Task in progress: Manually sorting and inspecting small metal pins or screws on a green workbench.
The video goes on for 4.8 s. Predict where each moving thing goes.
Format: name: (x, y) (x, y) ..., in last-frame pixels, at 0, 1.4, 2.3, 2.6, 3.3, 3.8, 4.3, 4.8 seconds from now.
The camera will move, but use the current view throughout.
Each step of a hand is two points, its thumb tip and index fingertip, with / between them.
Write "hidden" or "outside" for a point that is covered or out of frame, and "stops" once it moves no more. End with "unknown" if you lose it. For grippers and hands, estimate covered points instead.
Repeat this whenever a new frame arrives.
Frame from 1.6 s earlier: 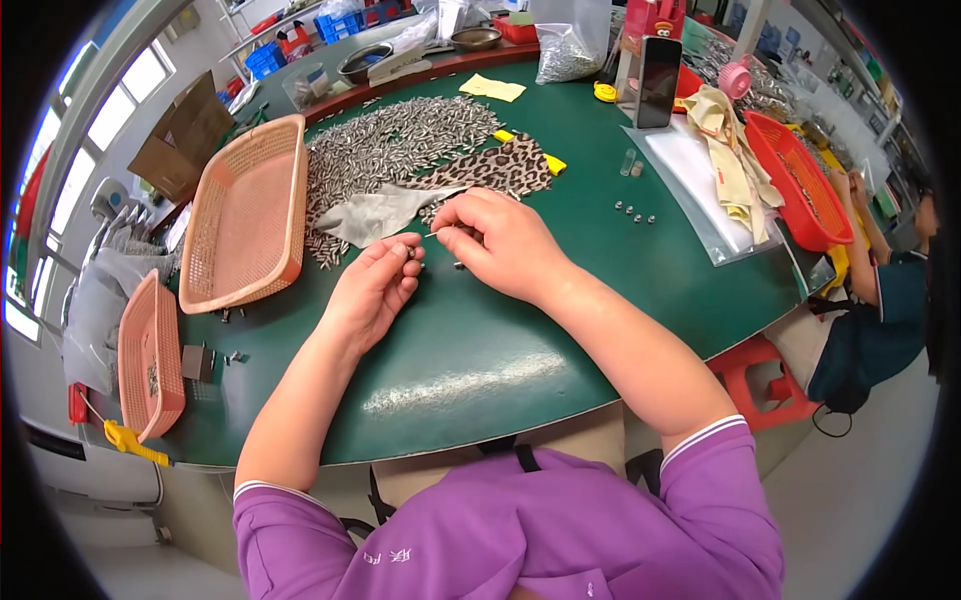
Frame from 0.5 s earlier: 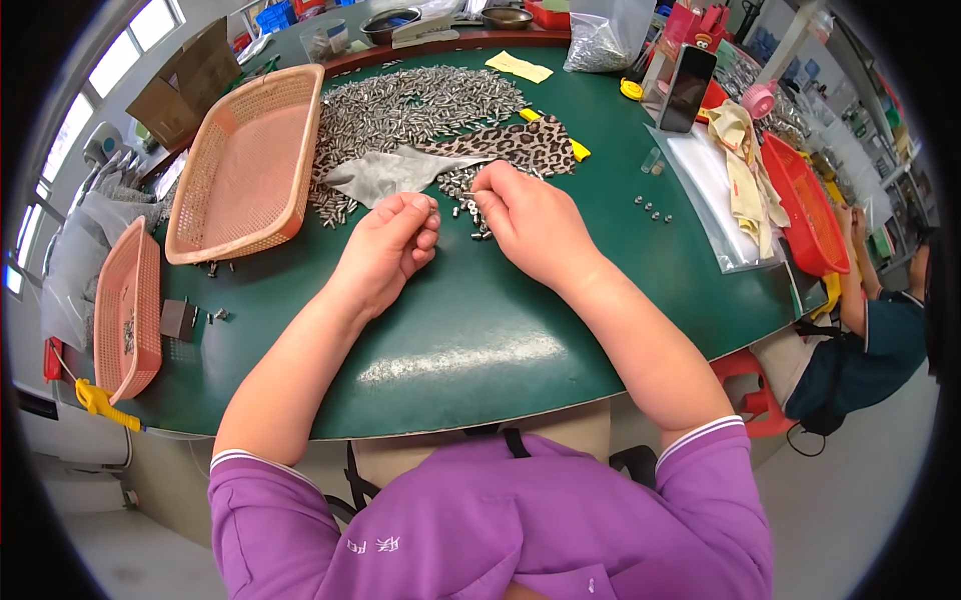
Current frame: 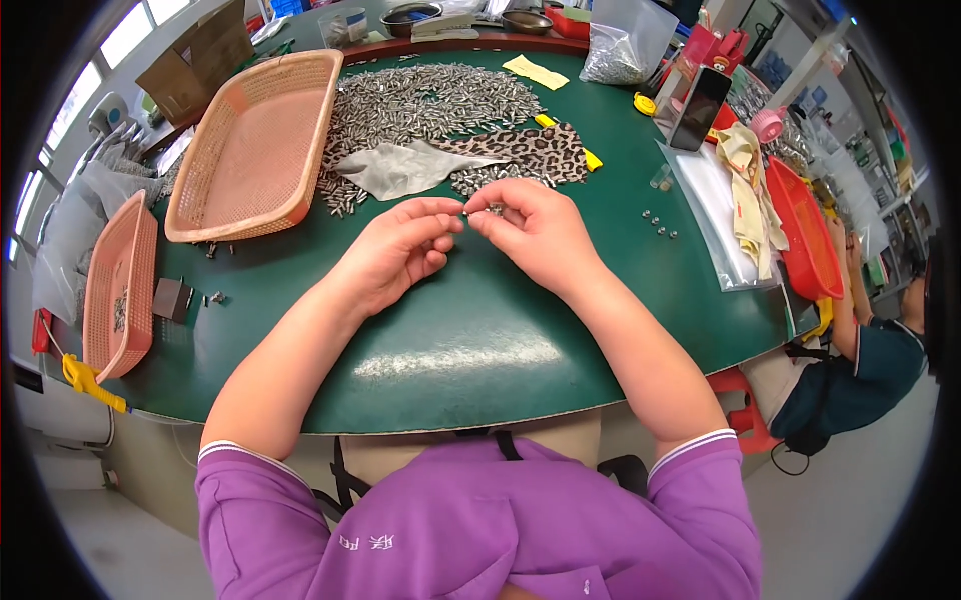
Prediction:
right hand: (481, 222)/(478, 215) (508, 210)/(506, 202) (476, 230)/(472, 221) (474, 231)/(472, 217) (489, 213)/(490, 207) (488, 212)/(485, 205) (488, 236)/(486, 226) (479, 232)/(477, 212)

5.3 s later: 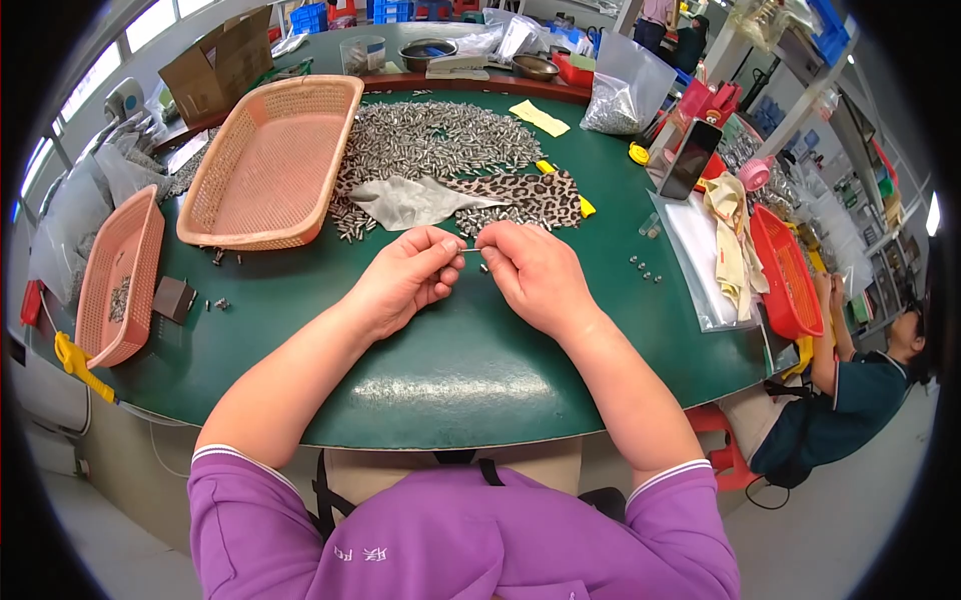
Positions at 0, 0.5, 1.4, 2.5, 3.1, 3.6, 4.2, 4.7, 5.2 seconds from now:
thin metal gauge pin: (473, 250) (474, 250) (472, 259) (479, 260) (553, 213) (559, 216) (482, 261) (492, 252) (494, 233)
left hand: (452, 240)/(457, 245) (457, 240)/(459, 243) (459, 252)/(458, 253) (460, 248)/(462, 270) (450, 238)/(465, 262) (443, 237)/(458, 252) (451, 245)/(461, 254) (465, 256)/(471, 249) (446, 237)/(449, 237)
right hand: (489, 252)/(490, 244) (489, 251)/(489, 244) (486, 261)/(485, 257) (479, 267)/(481, 251) (547, 219)/(548, 214) (556, 225)/(555, 217) (488, 266)/(485, 256) (479, 259)/(474, 250) (503, 238)/(501, 229)

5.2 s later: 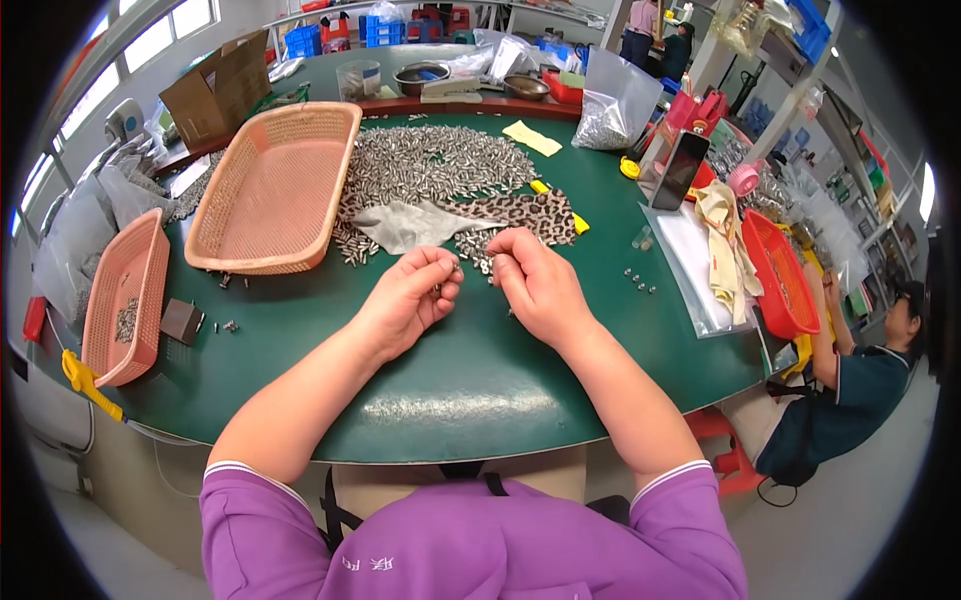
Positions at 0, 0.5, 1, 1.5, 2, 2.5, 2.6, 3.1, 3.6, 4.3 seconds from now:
thin metal gauge pin: (493, 255) (472, 269) (472, 275) (506, 258) (486, 277) (503, 253) (492, 260) (473, 270) (470, 274) (486, 274)
left hand: (448, 260)/(450, 260) (452, 263)/(456, 264) (457, 269)/(458, 269) (432, 251)/(442, 254) (463, 281)/(468, 272) (455, 274)/(459, 266) (453, 267)/(456, 265) (453, 265)/(455, 265) (454, 267)/(454, 264) (447, 264)/(453, 265)
right hand: (502, 259)/(499, 251) (488, 274)/(486, 265) (484, 277)/(479, 275) (512, 258)/(512, 253) (487, 283)/(484, 274) (501, 259)/(502, 239) (500, 262)/(499, 253) (489, 274)/(490, 266) (488, 275)/(484, 269) (492, 279)/(495, 270)

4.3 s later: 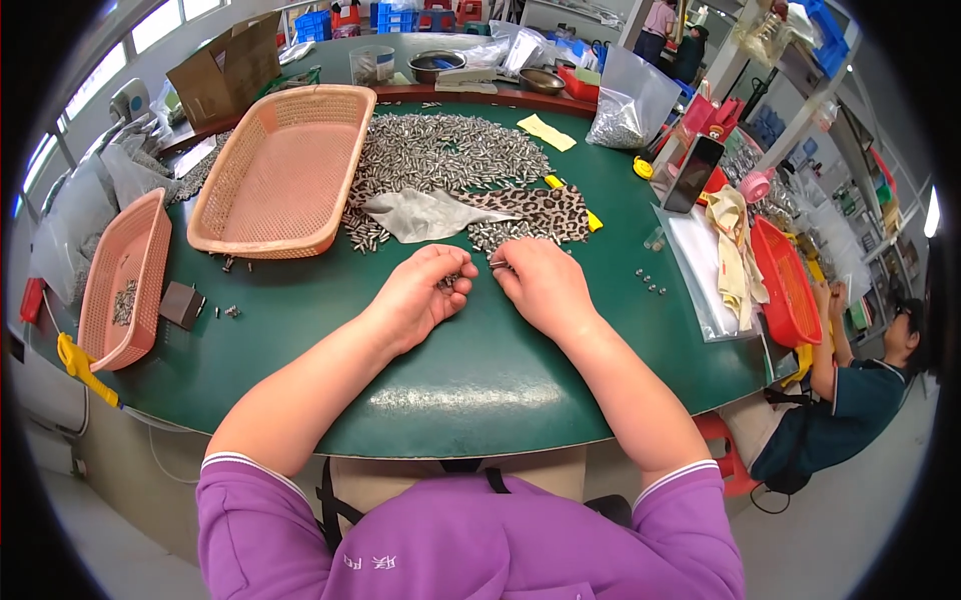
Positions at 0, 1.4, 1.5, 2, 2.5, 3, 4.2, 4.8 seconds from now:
left hand: (458, 253)/(464, 255) (470, 261)/(472, 259) (471, 265)/(471, 262) (475, 270)/(475, 269) (446, 240)/(456, 249) (465, 261)/(468, 254) (472, 263)/(475, 260) (457, 250)/(464, 249)
right hand: (502, 270)/(506, 262) (498, 270)/(495, 263) (496, 273)/(494, 266) (500, 276)/(497, 274) (515, 253)/(511, 247) (498, 265)/(498, 256) (496, 272)/(496, 267) (509, 254)/(508, 249)

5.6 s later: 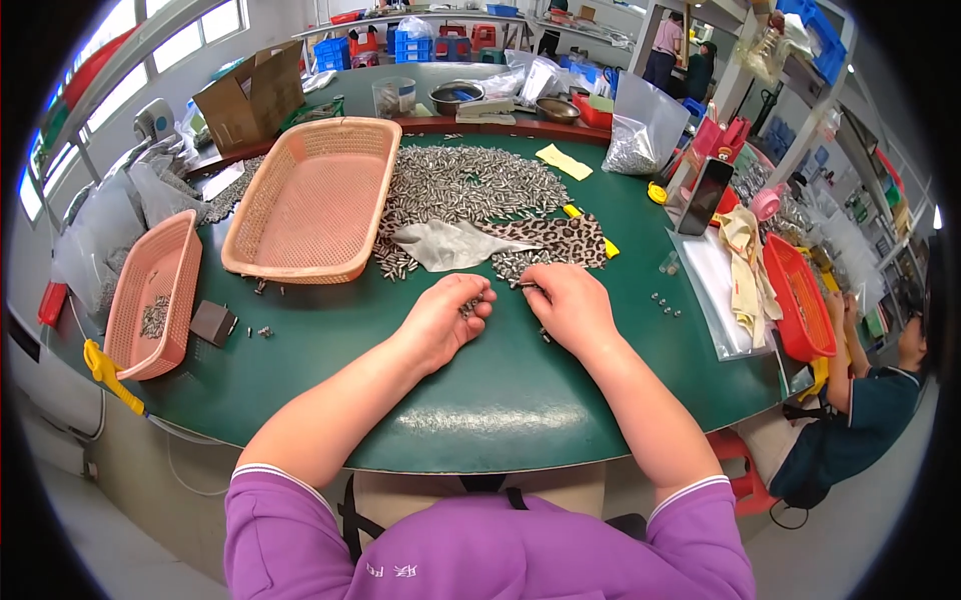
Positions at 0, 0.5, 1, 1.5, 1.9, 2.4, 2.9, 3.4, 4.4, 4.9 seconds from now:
thin metal gauge pin: (526, 285) (527, 287) (527, 290) (514, 307) (506, 307) (505, 328) (518, 292) (519, 285) (506, 290) (507, 286)
left hand: (478, 280)/(485, 282) (480, 281)/(485, 283) (483, 283)/(486, 285) (474, 277)/(480, 278) (475, 277)/(480, 279) (470, 274)/(474, 275) (503, 292)/(510, 291) (494, 292)/(494, 292) (491, 282)/(491, 281) (488, 277)/(490, 281)
right hand: (532, 289)/(531, 281) (535, 290)/(533, 285) (535, 292)/(534, 286) (517, 310)/(514, 300) (516, 303)/(510, 289) (507, 323)/(499, 314) (513, 298)/(513, 286) (513, 306)/(520, 284) (519, 292)/(519, 286) (526, 290)/(521, 291)

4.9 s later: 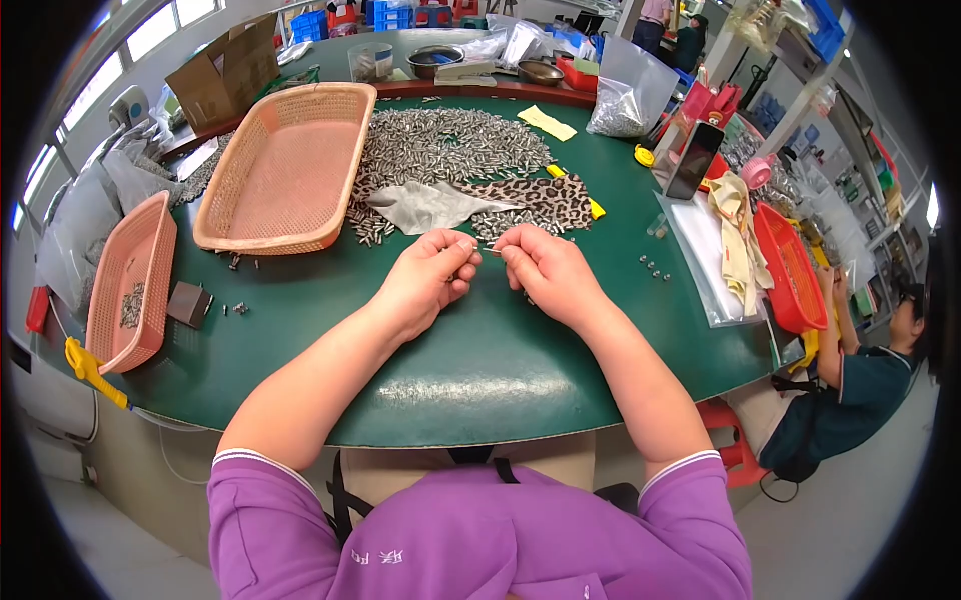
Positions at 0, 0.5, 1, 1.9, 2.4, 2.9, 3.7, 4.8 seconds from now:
thin metal gauge pin: (488, 249) (485, 240) (483, 224) (479, 246) (478, 249) (473, 259) (477, 259) (487, 252)
handful of small metal sleeves: (458, 265) (413, 223) (437, 252) (449, 262) (448, 265) (445, 266) (448, 274) (456, 263)
left hand: (468, 240)/(470, 244) (412, 199)/(417, 199) (449, 225)/(453, 230) (464, 254)/(465, 246) (464, 253)/(466, 246) (467, 262)/(468, 254) (461, 259)/(470, 256) (478, 255)/(480, 249)
right hand: (507, 253)/(502, 253) (489, 246)/(488, 233) (479, 238)/(482, 226) (495, 252)/(497, 244) (492, 254)/(495, 247) (489, 260)/(490, 261) (483, 268)/(495, 261) (499, 259)/(501, 251)

